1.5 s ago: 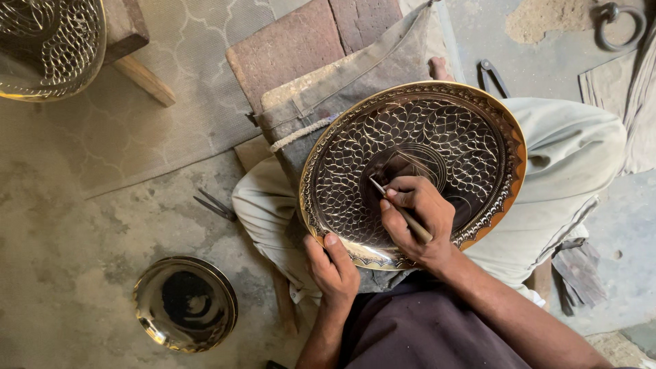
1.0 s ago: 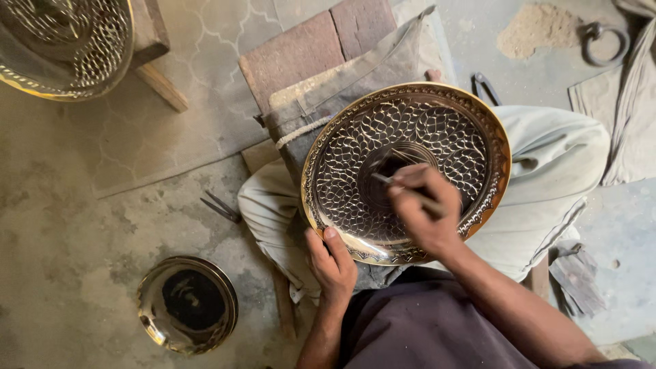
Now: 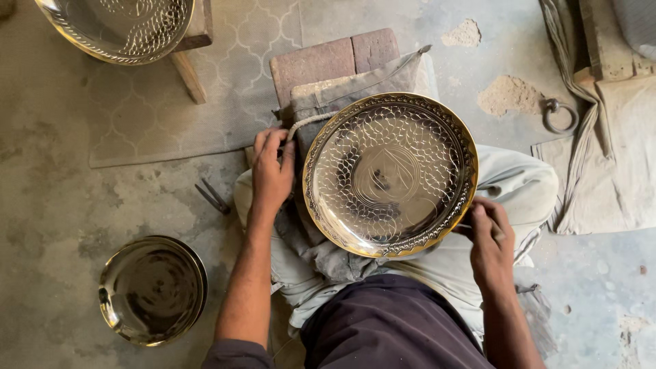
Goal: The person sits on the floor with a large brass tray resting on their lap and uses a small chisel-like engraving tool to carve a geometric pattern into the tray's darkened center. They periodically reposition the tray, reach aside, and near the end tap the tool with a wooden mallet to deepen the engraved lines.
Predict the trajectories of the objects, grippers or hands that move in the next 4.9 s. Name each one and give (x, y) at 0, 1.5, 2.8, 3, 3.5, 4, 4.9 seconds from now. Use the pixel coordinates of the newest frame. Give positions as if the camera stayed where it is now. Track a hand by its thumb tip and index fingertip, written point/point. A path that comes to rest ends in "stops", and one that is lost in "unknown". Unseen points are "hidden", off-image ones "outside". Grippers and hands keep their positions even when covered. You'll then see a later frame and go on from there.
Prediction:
small wooden-handled engraving chisel: (490, 225) (539, 242) (465, 104) (436, 98) (468, 59) (424, 274) (287, 239)
white knotted rope: (305, 122) (257, 143) (361, 145) (357, 143) (339, 132) (336, 138) (336, 138)
left hand: (289, 141)/(285, 132) (222, 166)/(213, 164) (301, 156)/(294, 132) (309, 175)/(287, 144) (298, 168)/(288, 150) (438, 279)/(432, 257) (302, 243)/(285, 228)
right hand: (481, 208)/(471, 199) (511, 243)/(526, 236) (440, 117)/(461, 81) (428, 90)/(435, 80) (442, 77)/(441, 54) (433, 288)/(442, 272) (499, 281)/(514, 267)

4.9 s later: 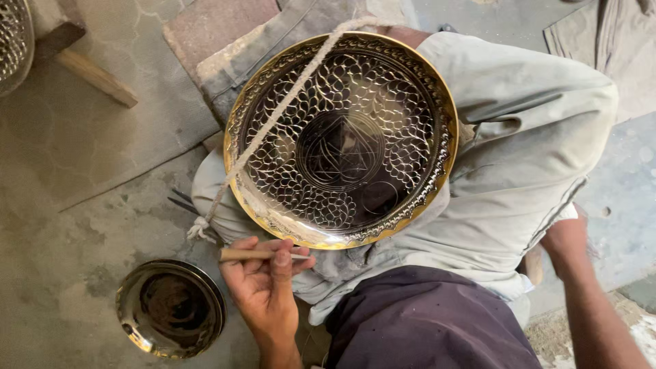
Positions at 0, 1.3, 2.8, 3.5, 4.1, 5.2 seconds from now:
small wooden-handled engraving chisel: (262, 254) (299, 205) (353, 192) (368, 187) (393, 194) (342, 200)
wooden mallet stick: hidden (580, 206) (456, 153) (454, 169) (457, 203) (417, 141)
left hand: (281, 254)/(257, 240) (319, 209)/(305, 196) (369, 192)/(354, 178) (381, 198)/(371, 174) (390, 211)/(391, 184) (362, 198)/(342, 193)
right hand: (528, 205)/(543, 184) (547, 208)/(556, 202) (493, 162)/(462, 113) (504, 175)/(493, 127) (497, 225)/(494, 183) (496, 134)/(446, 85)

